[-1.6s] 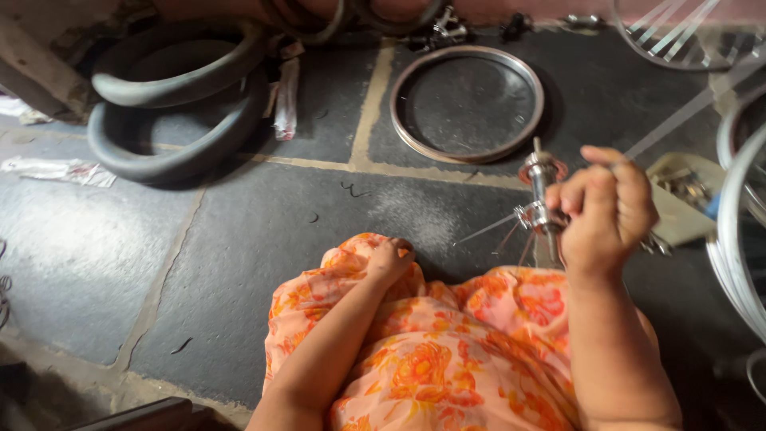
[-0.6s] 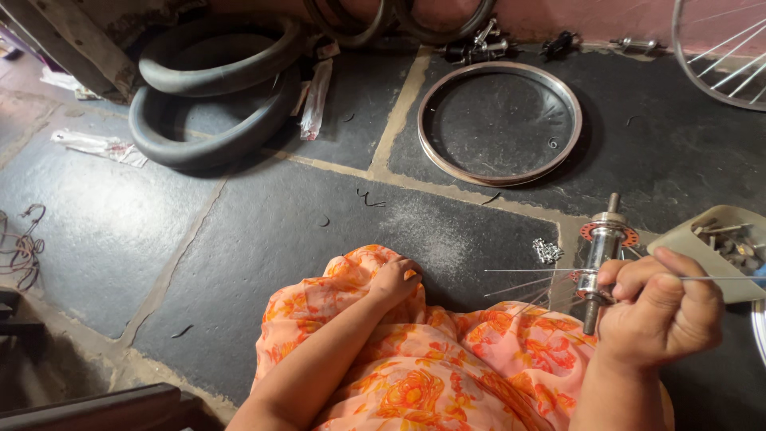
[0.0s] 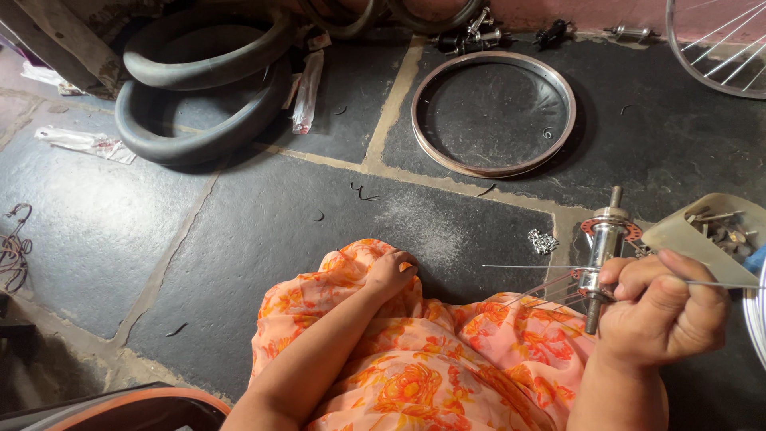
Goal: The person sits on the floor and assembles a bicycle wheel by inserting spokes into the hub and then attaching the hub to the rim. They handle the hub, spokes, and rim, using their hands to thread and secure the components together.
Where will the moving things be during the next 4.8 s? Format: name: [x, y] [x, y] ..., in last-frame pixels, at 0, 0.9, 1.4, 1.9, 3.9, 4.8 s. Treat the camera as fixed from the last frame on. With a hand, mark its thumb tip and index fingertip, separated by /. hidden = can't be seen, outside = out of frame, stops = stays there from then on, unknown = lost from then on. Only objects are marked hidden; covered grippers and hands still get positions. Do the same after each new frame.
silver wheel hub with spokes: [604, 251] [585, 248] [609, 258] [629, 259] [640, 267] [649, 267]
large silver bicycle rim: [134, 407] outside [113, 378] [99, 315] [466, 118] [453, 159]
left hand: [414, 270]/[415, 264] [27, 400]/outside unknown
right hand: [682, 269]/[668, 251] [653, 250]/[640, 237] [678, 265]/[664, 246] [703, 267]/[690, 250] [717, 286]/[697, 268] [733, 282]/[718, 265]

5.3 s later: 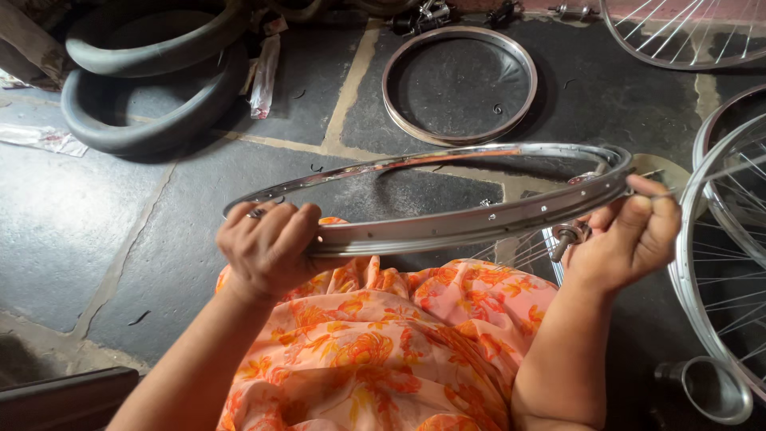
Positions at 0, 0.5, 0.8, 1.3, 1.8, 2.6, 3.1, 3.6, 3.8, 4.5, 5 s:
silver wheel hub with spokes: [566, 236] [550, 222] [548, 219] [544, 211] [525, 213] [494, 204] [493, 218] [486, 251] [483, 255] [488, 256] [494, 261]
large silver bicycle rim: [429, 200] [433, 175] [441, 159] [404, 110] [335, 112] [360, 90] [371, 104] [371, 133] [359, 142] [428, 150] [453, 165]
left hand: [359, 252]/[309, 220] [380, 240]/[344, 227] [395, 208]/[359, 197] [384, 134]/[335, 130] [332, 8]/[322, 5] [403, 243]/[392, 206] [399, 49]/outside [377, 251]/[353, 185] [386, 143]/[346, 50] [385, 291]/[376, 234] [392, 310]/[395, 263]
right hand: [641, 197]/[622, 190] [599, 175]/[583, 175] [593, 177]/[580, 174] [594, 183]/[583, 166] [563, 178]/[556, 158] [523, 175]/[514, 157] [515, 198]/[508, 179] [507, 217]/[500, 197] [507, 224]/[499, 198] [507, 221]/[504, 199] [518, 226]/[514, 205]

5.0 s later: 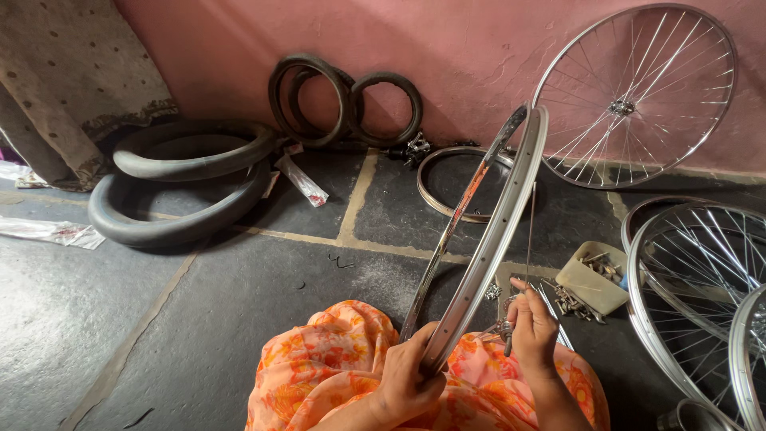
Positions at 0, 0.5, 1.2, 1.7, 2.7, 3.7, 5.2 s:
silver wheel hub with spokes: [506, 329] [498, 328] [496, 322] [473, 309] hidden [448, 268] [451, 244]
large silver bicycle rim: [479, 245] [469, 242] [434, 234] [439, 236] [448, 233] [434, 246] [435, 206]
left hand: [437, 370]/[442, 323] [432, 364]/[432, 320] [421, 363]/[415, 322] [421, 368]/[424, 327] [429, 365]/[413, 318] [468, 184]/[465, 188] [440, 199]/[434, 210]
right hand: [520, 298]/[514, 281] [510, 304]/[504, 286] [506, 293]/[497, 276] [479, 271]/[471, 256] [466, 241]/[458, 232] [503, 232]/[496, 222] [483, 282]/[484, 285]

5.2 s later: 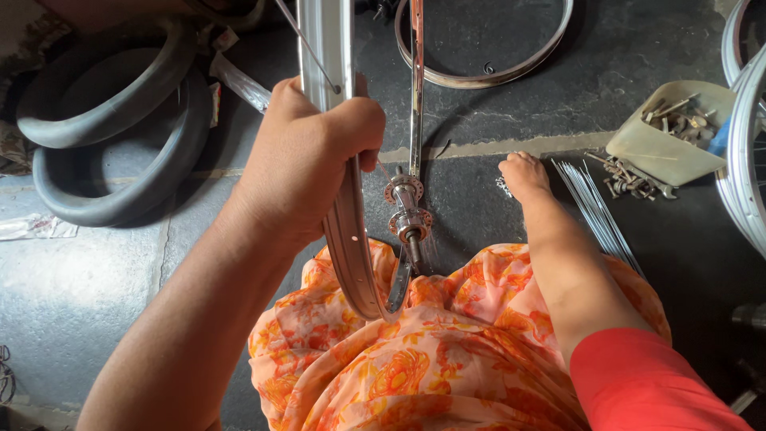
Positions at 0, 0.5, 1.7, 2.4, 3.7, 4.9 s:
silver wheel hub with spokes: [407, 207] [415, 226] [398, 257] [398, 260] [405, 254] [406, 261]
large silver bicycle rim: [365, 144] [381, 119] [386, 152] [387, 150] [394, 163] [397, 149]
small silver spoke nipple: hidden [509, 114] [297, 41] [306, 25] [325, 42] hidden
left hand: [372, 127]/[365, 152] [410, 112]/[402, 128] [427, 136]/[417, 151] [434, 140]/[422, 160] [436, 136]/[423, 157] [440, 149]/[432, 169]
right hand: [503, 160]/[505, 161] [504, 104]/[504, 95] [308, 56]/[296, 24] [329, 50]/[304, 17] [349, 68]/[332, 36] [353, 69]/[402, 49]

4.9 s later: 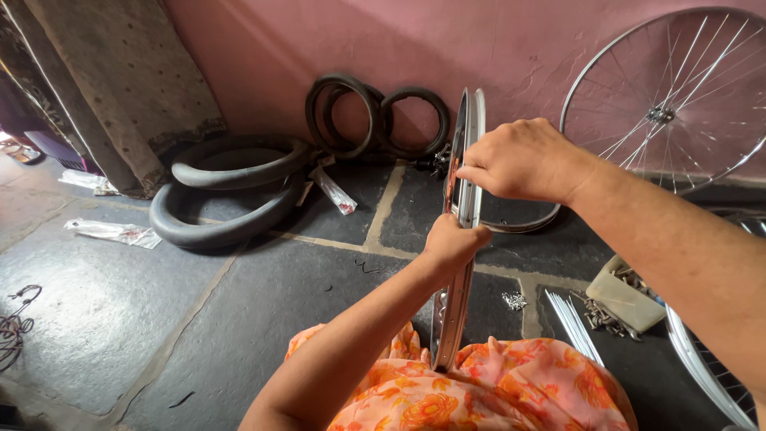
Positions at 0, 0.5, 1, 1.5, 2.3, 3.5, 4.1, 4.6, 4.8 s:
silver wheel hub with spokes: [445, 304] [458, 308] [459, 308] [455, 288] [429, 256] [453, 267] [470, 268] [484, 278] [484, 268]
large silver bicycle rim: [458, 230] [461, 225] [460, 223] [459, 218] [430, 232] [436, 231] [460, 213] [472, 223] [462, 225]
left hand: [484, 235]/[476, 246] [482, 235]/[473, 249] [481, 237]/[471, 248] [477, 229]/[471, 235] [435, 163]/[429, 165] [440, 146]/[426, 138] [456, 307]/[455, 276] [463, 316]/[460, 281] [454, 325]/[454, 286]
right hand: [463, 176]/[482, 177] [462, 183]/[466, 182] [474, 185]/[481, 175] [465, 177]/[489, 180] [449, 278]/[452, 274] [489, 276]/[477, 268] [507, 286]/[503, 286] [492, 285]/[487, 290] [487, 266]/[489, 271]

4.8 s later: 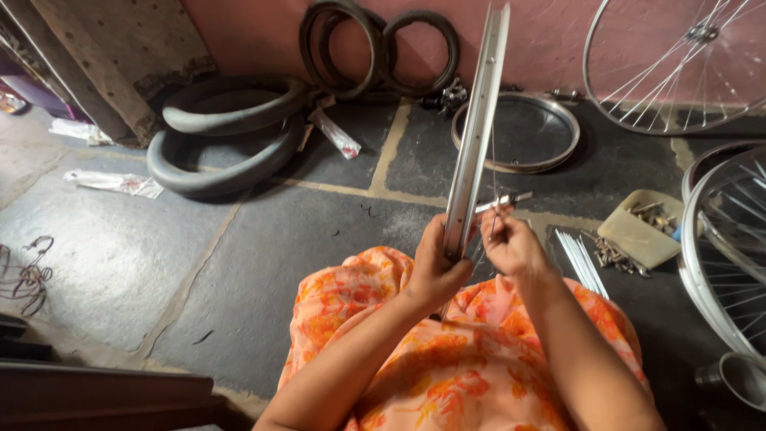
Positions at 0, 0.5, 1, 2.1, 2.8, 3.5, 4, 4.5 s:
silver wheel hub with spokes: [494, 205] hidden hidden [486, 214] [468, 218] [466, 217] [480, 220] [479, 205]
large silver bicycle rim: [474, 156] [480, 155] [483, 161] [479, 171] [443, 185] [443, 187] [450, 187] [452, 179]
left hand: [464, 260]/[464, 221] [466, 265]/[468, 215] [468, 272]/[471, 219] [468, 272]/[469, 227] [442, 266]/[444, 223] [440, 265]/[440, 224] [436, 277]/[446, 250] [436, 277]/[442, 255]
right hand: [498, 203]/[499, 208] [484, 189]/[476, 185] [492, 195]/[484, 193] [488, 220]/[485, 219] [492, 214]/[484, 194] [515, 213]/[520, 200] [530, 255]/[528, 249] [518, 230]/[523, 233]

